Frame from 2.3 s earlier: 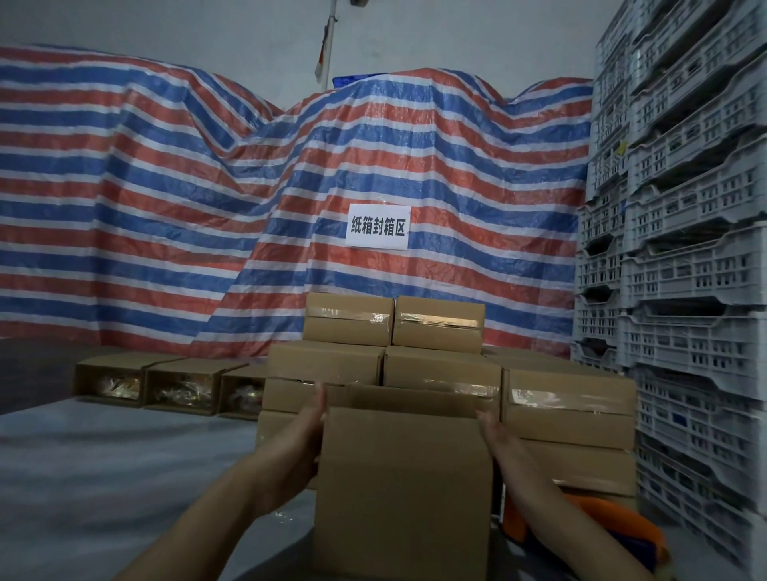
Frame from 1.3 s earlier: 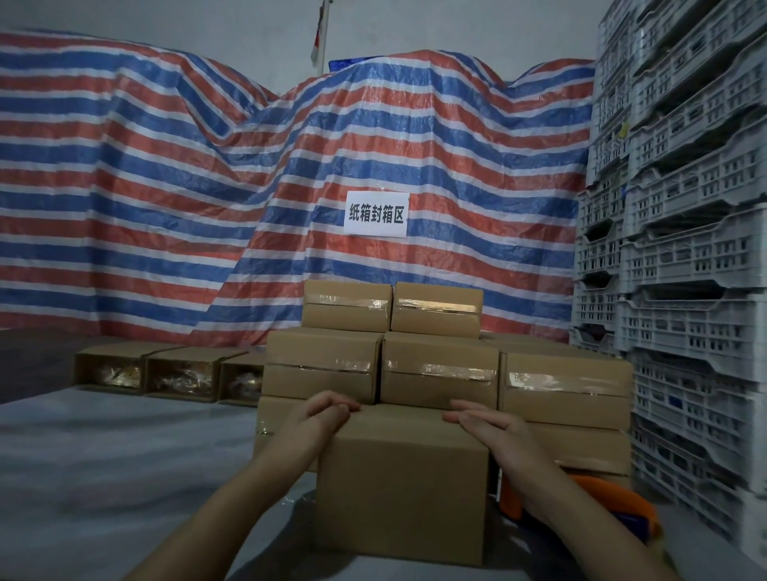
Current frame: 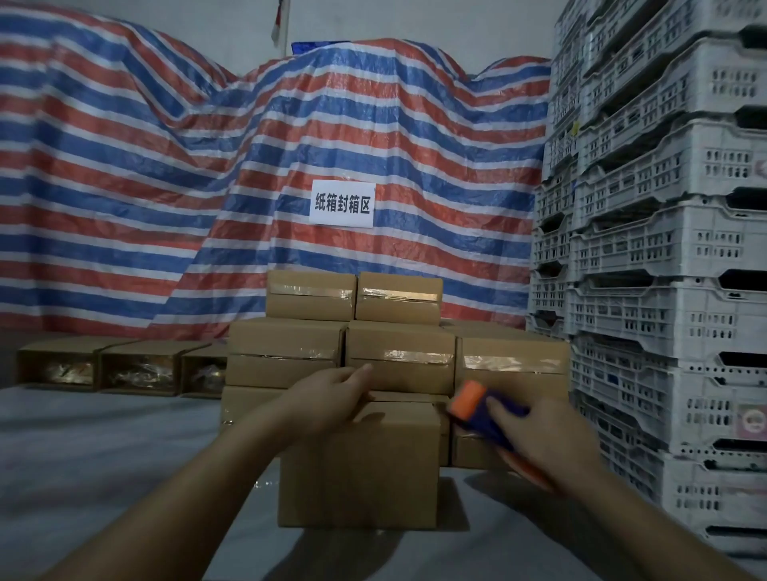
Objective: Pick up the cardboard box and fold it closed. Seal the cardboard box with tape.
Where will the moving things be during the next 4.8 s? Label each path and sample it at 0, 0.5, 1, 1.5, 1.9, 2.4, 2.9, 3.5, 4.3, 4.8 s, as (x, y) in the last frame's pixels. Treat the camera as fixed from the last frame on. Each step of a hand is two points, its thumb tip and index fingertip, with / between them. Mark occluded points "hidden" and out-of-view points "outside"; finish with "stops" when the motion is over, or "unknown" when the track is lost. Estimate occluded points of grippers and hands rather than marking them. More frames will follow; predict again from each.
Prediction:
orange and blue tape dispenser: (497, 429) (387, 342) (378, 350) (377, 350) (374, 349) (402, 363) (380, 371) (370, 376) (369, 375) (450, 367)
left hand: (371, 362)/(379, 385) (315, 330)/(354, 365) (310, 314)/(344, 347) (332, 326)/(338, 342) (324, 347)/(326, 340) (296, 370)/(297, 365) (273, 387)/(267, 369) (286, 410)/(283, 401) (315, 387)/(304, 416) (305, 392)/(303, 415)
right hand: (488, 396)/(518, 432) (379, 289)/(382, 315) (361, 296)/(371, 327) (362, 296)/(371, 328) (357, 295)/(369, 327) (373, 314)/(377, 334) (341, 336)/(367, 355) (332, 345)/(360, 358) (332, 346)/(351, 360) (402, 343)/(435, 353)

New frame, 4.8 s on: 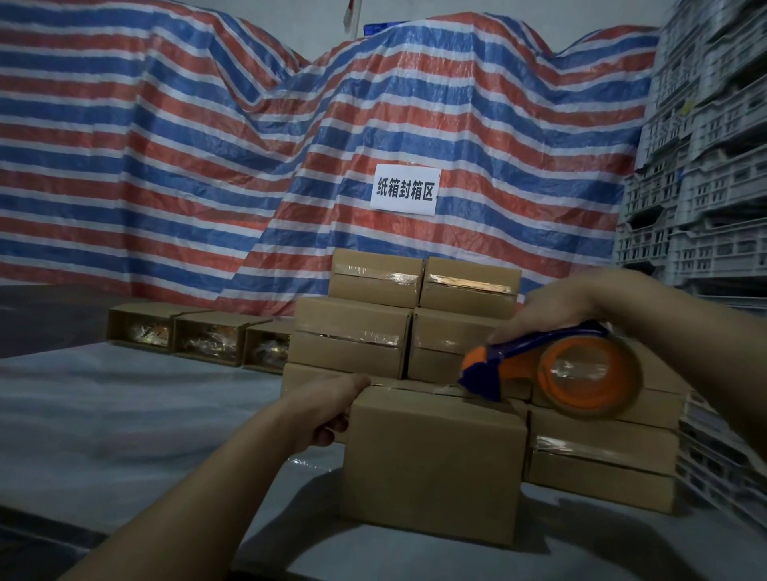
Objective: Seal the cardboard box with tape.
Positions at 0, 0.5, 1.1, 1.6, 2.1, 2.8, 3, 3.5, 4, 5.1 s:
brown cardboard box: (433, 464) (433, 469) (422, 469) (437, 475) (434, 473) (431, 472) (430, 472) (434, 474) (411, 459) (494, 358)
orange and blue tape dispenser: (551, 369) (574, 387) (645, 420) (656, 445) (685, 448) (628, 511) (707, 530) stops
left hand: (368, 378)/(365, 402) (445, 359)/(438, 365) (449, 394)/(445, 393) (511, 400)/(501, 413) (514, 399)/(494, 398) (512, 401)/(498, 403) (513, 404)/(500, 411) (492, 389)/(484, 389) (410, 306)/(424, 322) (485, 277)/(466, 294)
right hand: (479, 336)/(516, 352) (491, 351)/(528, 363) (550, 371)/(588, 397) (552, 379)/(602, 418) (551, 406)/(597, 405) (573, 483)/(622, 498) (569, 415)/(596, 448) (512, 389)/(482, 410) (530, 388)/(482, 419) (576, 348)/(587, 314)

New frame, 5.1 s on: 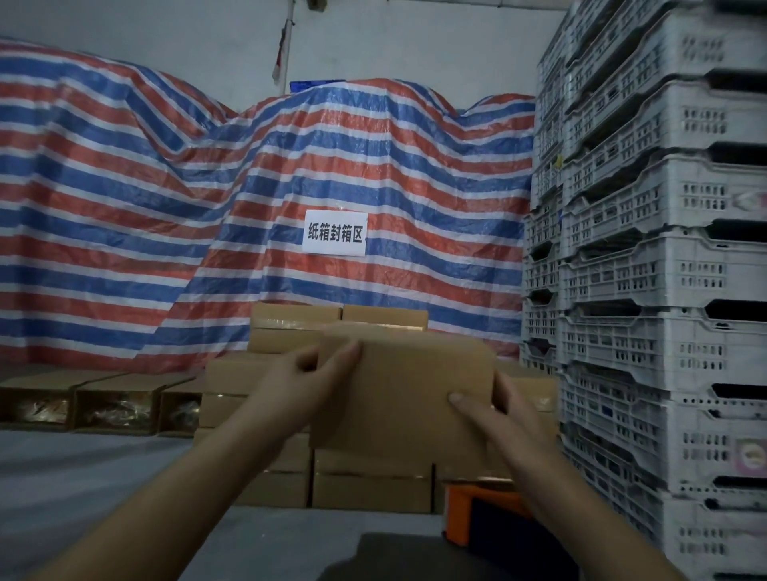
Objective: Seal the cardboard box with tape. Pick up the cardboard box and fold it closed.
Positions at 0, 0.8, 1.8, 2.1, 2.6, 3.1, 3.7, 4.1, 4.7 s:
brown cardboard box: (404, 398) (486, 317) (470, 338) stops
brown cardboard box: (180, 409) (180, 409) (180, 409) (180, 409) (180, 409) (180, 409) (178, 409) (198, 413) (147, 413)
left hand: (356, 339)/(347, 353) (466, 289)/(446, 298) (399, 274)/(401, 279) (345, 244)/(343, 252) (76, 233)/(77, 272) (67, 388)/(57, 411) (78, 401)/(73, 416) (113, 440)/(120, 424) (88, 410)/(99, 402)
right hand: (441, 392)/(460, 356) (507, 294)/(509, 312) (500, 276)/(501, 295) (431, 242)/(435, 261) (194, 274)/(204, 307) (116, 381)/(123, 403) (180, 401)/(192, 376) (224, 402)/(235, 388) (146, 391)/(155, 383)

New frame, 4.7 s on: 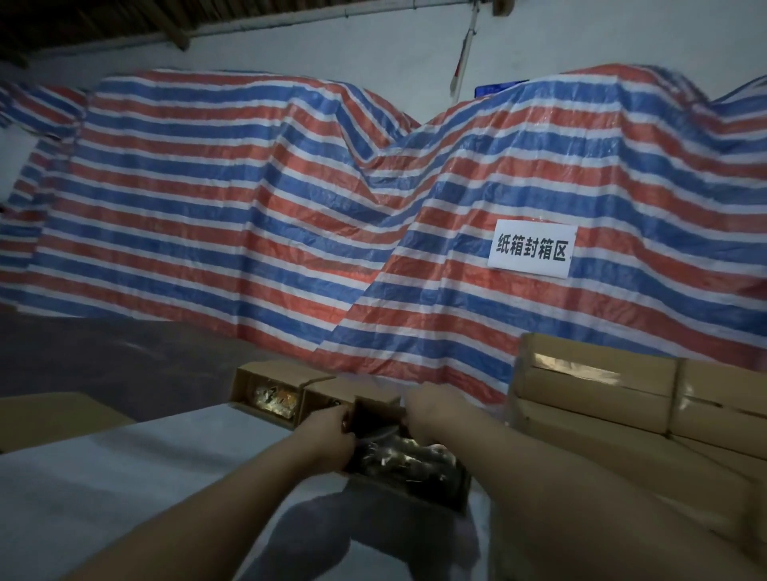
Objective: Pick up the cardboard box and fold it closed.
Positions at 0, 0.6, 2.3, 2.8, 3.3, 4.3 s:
brown cardboard box: (410, 453) outside hidden outside outside outside
left hand: (351, 432)/(355, 421) (515, 409)/(510, 421) unknown
right hand: (414, 426)/(415, 413) (550, 453)/(566, 471) unknown

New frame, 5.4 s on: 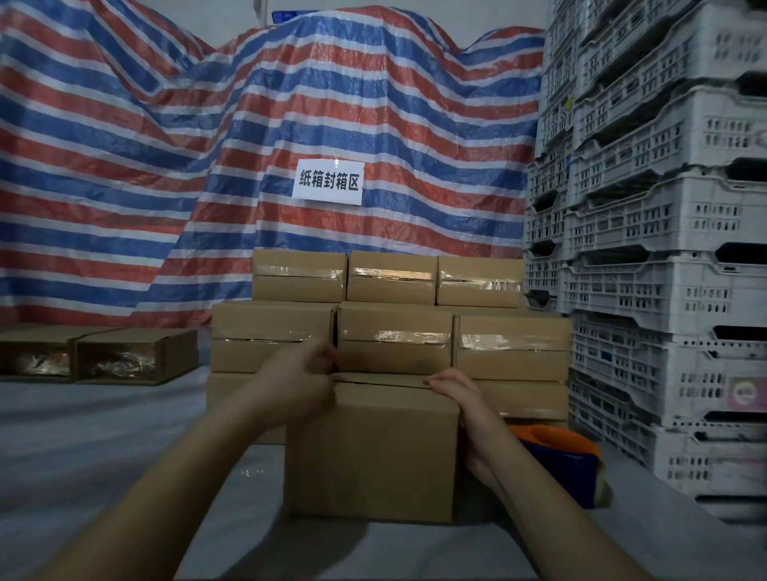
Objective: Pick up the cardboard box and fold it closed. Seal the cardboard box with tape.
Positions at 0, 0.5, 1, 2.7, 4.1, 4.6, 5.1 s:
orange and blue tape dispenser: (561, 464) (561, 464) (504, 402) (417, 351) (447, 353) (498, 375) (548, 396)
brown cardboard box: (372, 449) (373, 456) (371, 454) (379, 452) (376, 452) (373, 452) (383, 461)
left hand: (335, 372)/(345, 363) (408, 398)/(402, 368) (396, 363)/(392, 357) (277, 353)/(279, 366) (322, 371)/(311, 391) (325, 365)/(307, 377) (472, 422)/(450, 373)
right hand: (422, 379)/(419, 384) (485, 392)/(505, 392) (500, 365)/(535, 407) (391, 311)/(404, 329) (384, 326)/(437, 348) unknown

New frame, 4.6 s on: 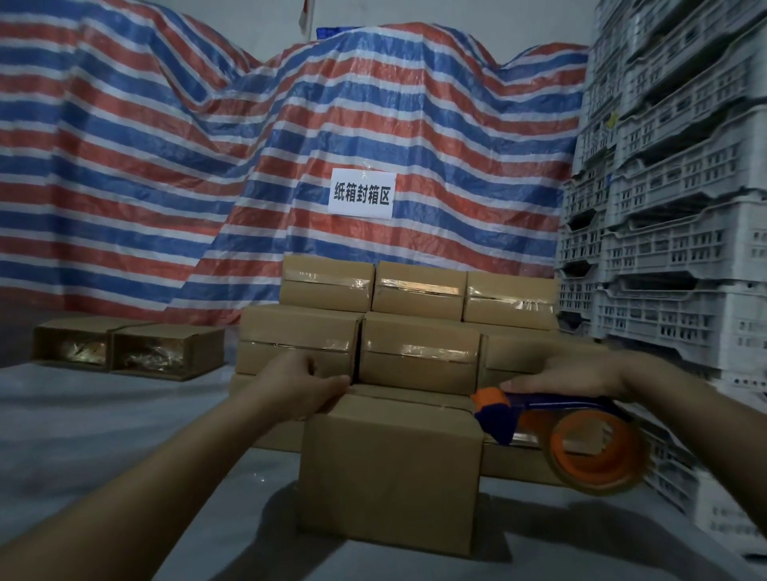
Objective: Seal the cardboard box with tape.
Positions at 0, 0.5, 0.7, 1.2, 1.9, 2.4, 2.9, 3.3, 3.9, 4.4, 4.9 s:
orange and blue tape dispenser: (532, 403) (582, 432) (618, 437) (562, 479) (552, 512) (599, 512) stops
brown cardboard box: (391, 472) (402, 483) (404, 485) (402, 483) (401, 483) (387, 472) (390, 434) (352, 246) (316, 281) (309, 284) (336, 279)
left hand: (347, 377)/(328, 387) (499, 452)/(476, 396) (496, 450)/(476, 388) (493, 453)/(490, 406) (493, 453)/(485, 440) (321, 341)/(334, 344) (339, 388)/(339, 376) (296, 199)/(306, 219) (268, 218)/(283, 248) (261, 226)/(265, 256) (332, 241)/(332, 275)

